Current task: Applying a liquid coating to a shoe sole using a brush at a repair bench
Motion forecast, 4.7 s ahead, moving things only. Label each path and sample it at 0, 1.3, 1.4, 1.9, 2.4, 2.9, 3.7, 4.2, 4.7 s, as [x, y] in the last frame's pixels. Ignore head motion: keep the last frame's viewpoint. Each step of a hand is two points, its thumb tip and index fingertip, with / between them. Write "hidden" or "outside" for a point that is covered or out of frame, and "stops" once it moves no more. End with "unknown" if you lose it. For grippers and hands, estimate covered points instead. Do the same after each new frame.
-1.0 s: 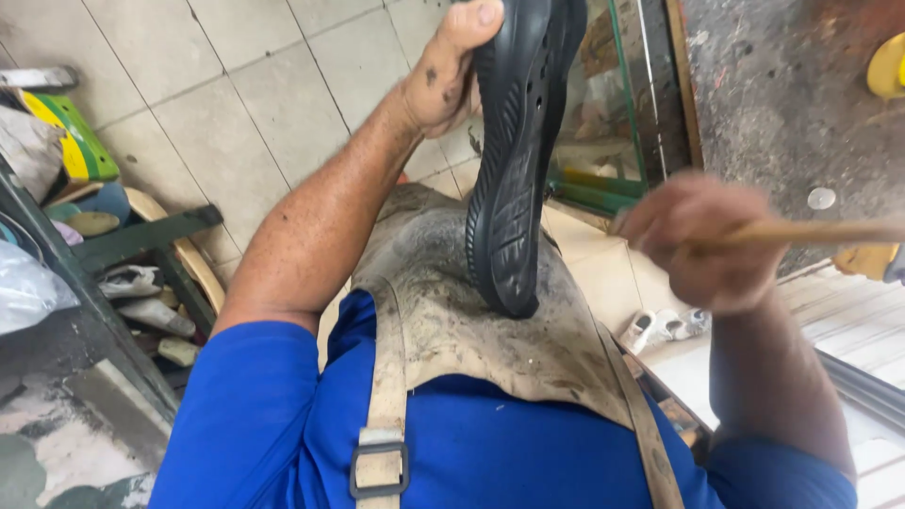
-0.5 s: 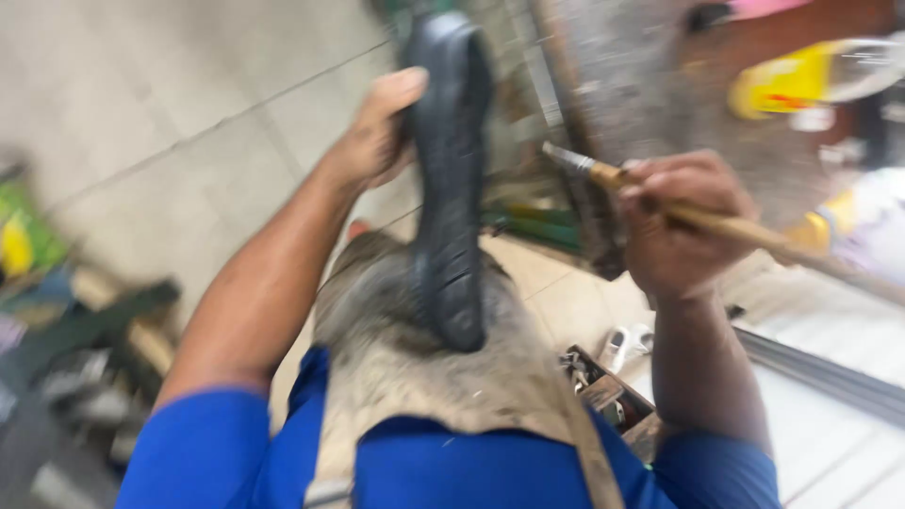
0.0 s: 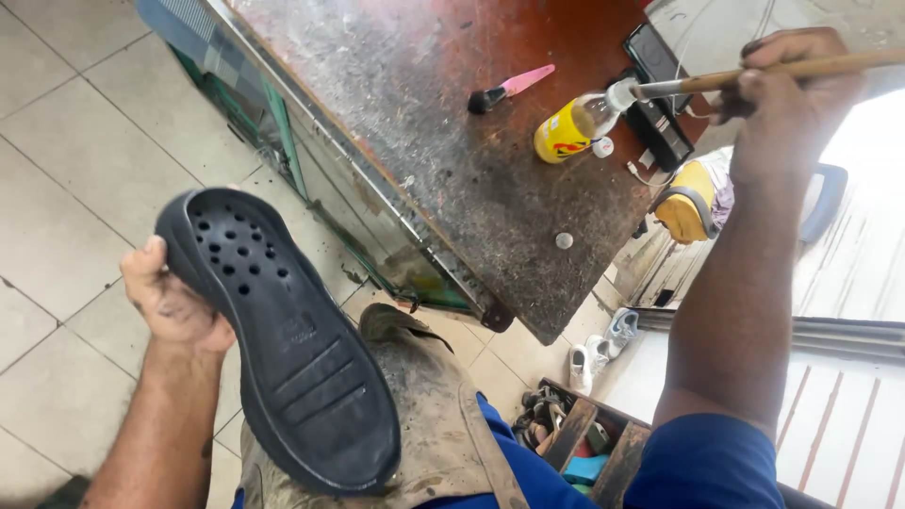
black rubber shoe sole: [283, 339] [381, 340] [376, 352] [336, 383] [310, 386] [277, 380] [299, 361] [255, 383] [275, 387]
long wooden-handled paintbrush: [799, 71] [599, 175] [528, 190] [468, 211] [417, 194] [437, 234] [441, 243] [477, 281] [439, 195]
left hand: [151, 244]/[213, 242] [293, 208]/[360, 221] [294, 214]/[362, 228] [252, 235]/[315, 262] [237, 243]/[289, 245] [221, 248]/[255, 203] [243, 241]/[271, 205] [247, 252]/[293, 275] [236, 244]/[275, 268]
right hand: [755, 71]/[759, 61] [592, 187]/[589, 147] [475, 210]/[487, 189] [360, 253]/[368, 245] [324, 261]/[341, 256] [334, 262]/[351, 256] [344, 284]/[365, 270] [334, 267]/[346, 279] [355, 266]/[362, 265]

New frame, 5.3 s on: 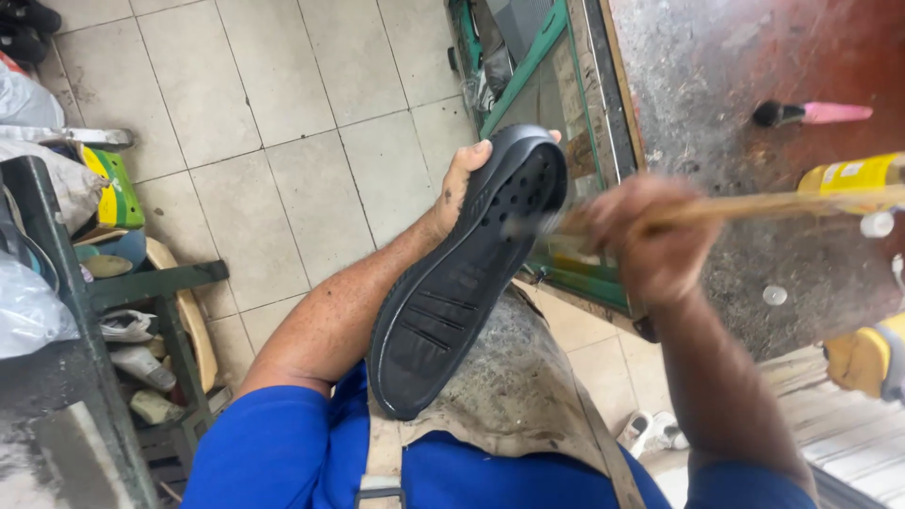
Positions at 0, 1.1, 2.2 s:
black rubber shoe sole: [465, 271] [457, 273] [411, 263]
long wooden-handled paintbrush: [728, 208] [719, 264] [673, 277]
left hand: [485, 144]/[550, 139] [496, 157]/[530, 171] [466, 144]/[495, 193]
right hand: [592, 231]/[607, 235] [585, 222]/[598, 232] [572, 213]/[586, 227]

